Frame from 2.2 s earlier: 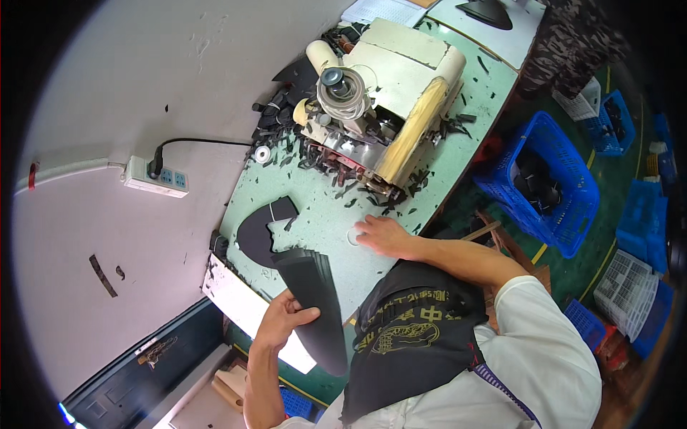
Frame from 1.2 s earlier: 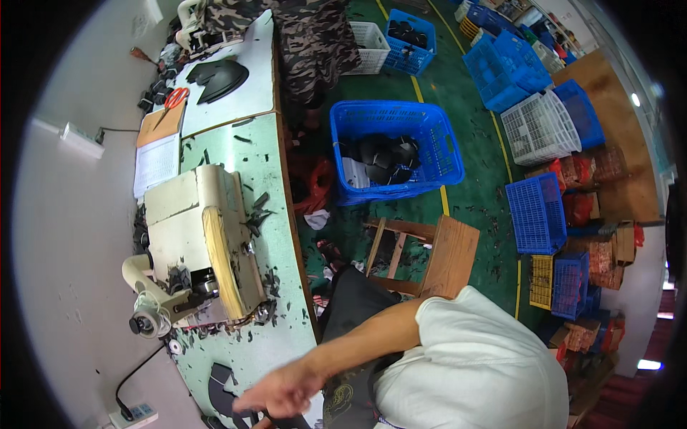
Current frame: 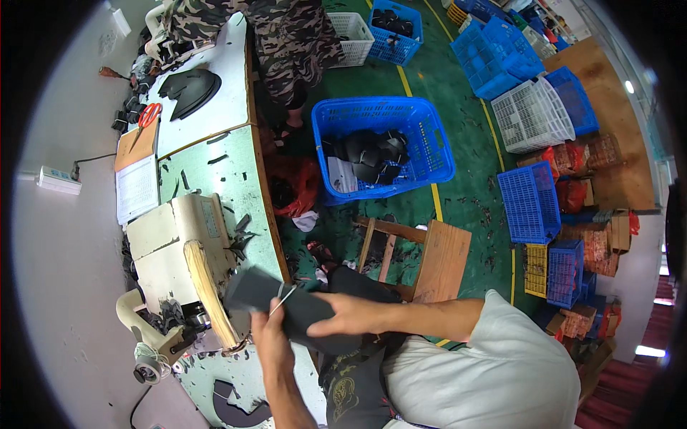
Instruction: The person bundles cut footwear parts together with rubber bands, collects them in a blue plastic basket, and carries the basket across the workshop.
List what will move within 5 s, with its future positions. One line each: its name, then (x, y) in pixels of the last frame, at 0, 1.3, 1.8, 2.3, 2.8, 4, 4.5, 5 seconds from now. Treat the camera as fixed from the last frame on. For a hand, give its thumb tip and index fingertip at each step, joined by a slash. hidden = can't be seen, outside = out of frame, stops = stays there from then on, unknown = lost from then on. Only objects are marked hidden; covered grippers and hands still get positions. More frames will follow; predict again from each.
stack of black cut footwear parts: (231, 412) (258, 411) outside outside outside outside (263, 428) (271, 416)
thin pale rubber band: (220, 396) (238, 398) outside outside hidden hidden hidden (279, 358)
left hand: (278, 303)/(275, 293) (250, 405)/(235, 402) (278, 427)/(267, 419) outside outside outside/(260, 420) (285, 426)/(267, 416) (276, 421)/(269, 415)
right hand: (311, 328)/(305, 306) (276, 400)/(272, 393) (270, 427)/(264, 419) (251, 415)/(259, 417) (273, 371)/(266, 369) (280, 427)/(277, 420) (273, 420)/(273, 415) (274, 410)/(263, 404)

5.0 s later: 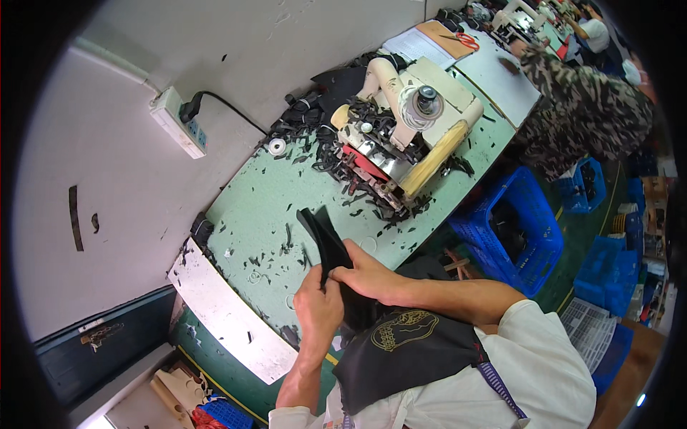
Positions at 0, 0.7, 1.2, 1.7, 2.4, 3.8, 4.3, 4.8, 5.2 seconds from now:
stack of black cut footwear parts: (339, 268) (350, 273) (338, 264) (366, 277) (434, 248) (446, 214) (443, 209) (441, 207) (456, 202)
left hand: (325, 278)/(323, 267) (145, 343)/(131, 313) (308, 295)/(297, 273) (347, 291)/(335, 273) (393, 192)/(373, 177) (395, 178)/(385, 183) (393, 179)/(387, 179) (391, 175)/(384, 178) (428, 243)/(430, 215)
right hand: (338, 269)/(330, 254) (352, 250)/(340, 237) (359, 222)/(334, 233) (363, 270)/(347, 245) (446, 233)/(425, 224) (467, 196)/(447, 190) (467, 193)/(448, 185) (463, 193)/(445, 183) (492, 210)/(459, 174)

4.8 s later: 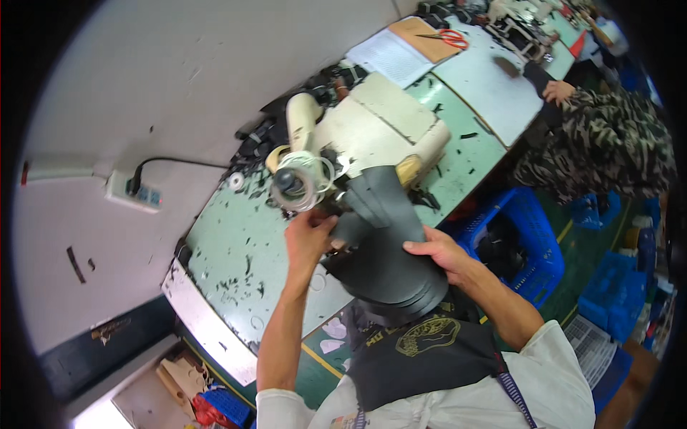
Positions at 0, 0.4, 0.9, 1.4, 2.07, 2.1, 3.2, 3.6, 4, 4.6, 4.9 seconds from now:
stack of black cut footwear parts: (384, 255) (384, 264) (412, 277) (378, 295) (384, 274) (384, 274) (391, 263) (402, 262) (384, 314) (303, 375) (278, 328)
thin pale rubber band: (318, 282) (318, 282) (318, 282) (318, 282) (318, 282) (318, 282) (318, 282) (318, 282) (319, 284) (320, 288) (342, 300)
left hand: (334, 216)/(329, 219) (350, 302)/(360, 271) (323, 312)/(329, 290) (318, 239)/(312, 241) (325, 230)/(323, 226) (326, 232)/(325, 226) (330, 235)/(329, 228) (331, 231)/(330, 229) (387, 333)/(380, 290) (290, 369)/(297, 359) (281, 346)/(284, 330)
right hand: (405, 246)/(392, 228) (416, 284)/(384, 236) (427, 290)/(416, 270) (414, 294)/(405, 295) (423, 280)/(413, 284) (424, 281)/(414, 284) (434, 276)/(419, 282) (440, 278)/(426, 281) (425, 342)/(413, 319) (329, 299)/(326, 292) (305, 318)/(306, 311)

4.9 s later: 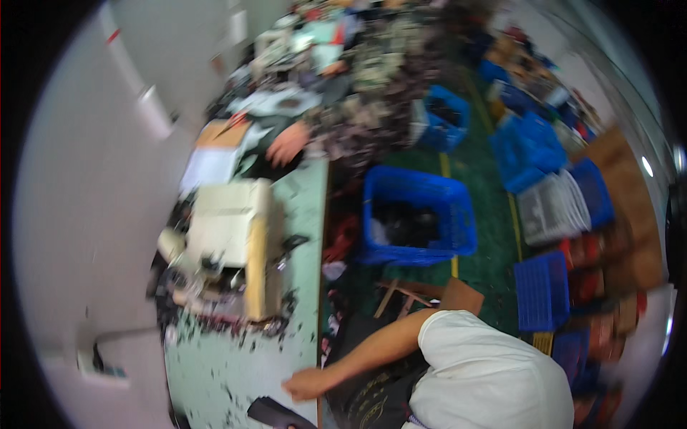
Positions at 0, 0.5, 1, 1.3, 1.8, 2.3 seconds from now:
stack of black cut footwear parts: (279, 414) (291, 357) (340, 347) (374, 338) (386, 327) (408, 218)
thin pale rubber band: (302, 357) (348, 340) (378, 357) (382, 353) (434, 298) (421, 194)
left hand: (292, 426)/(286, 413) (300, 391)/(291, 375) (279, 361)/(277, 341) (346, 352)/(345, 344) (415, 304)/(404, 313) (408, 204)/(406, 199)
right hand: (295, 394)/(292, 389) (347, 326)/(327, 339) (372, 352)/(374, 356) (367, 307)/(374, 316) (413, 287)/(408, 291) (418, 228)/(429, 222)

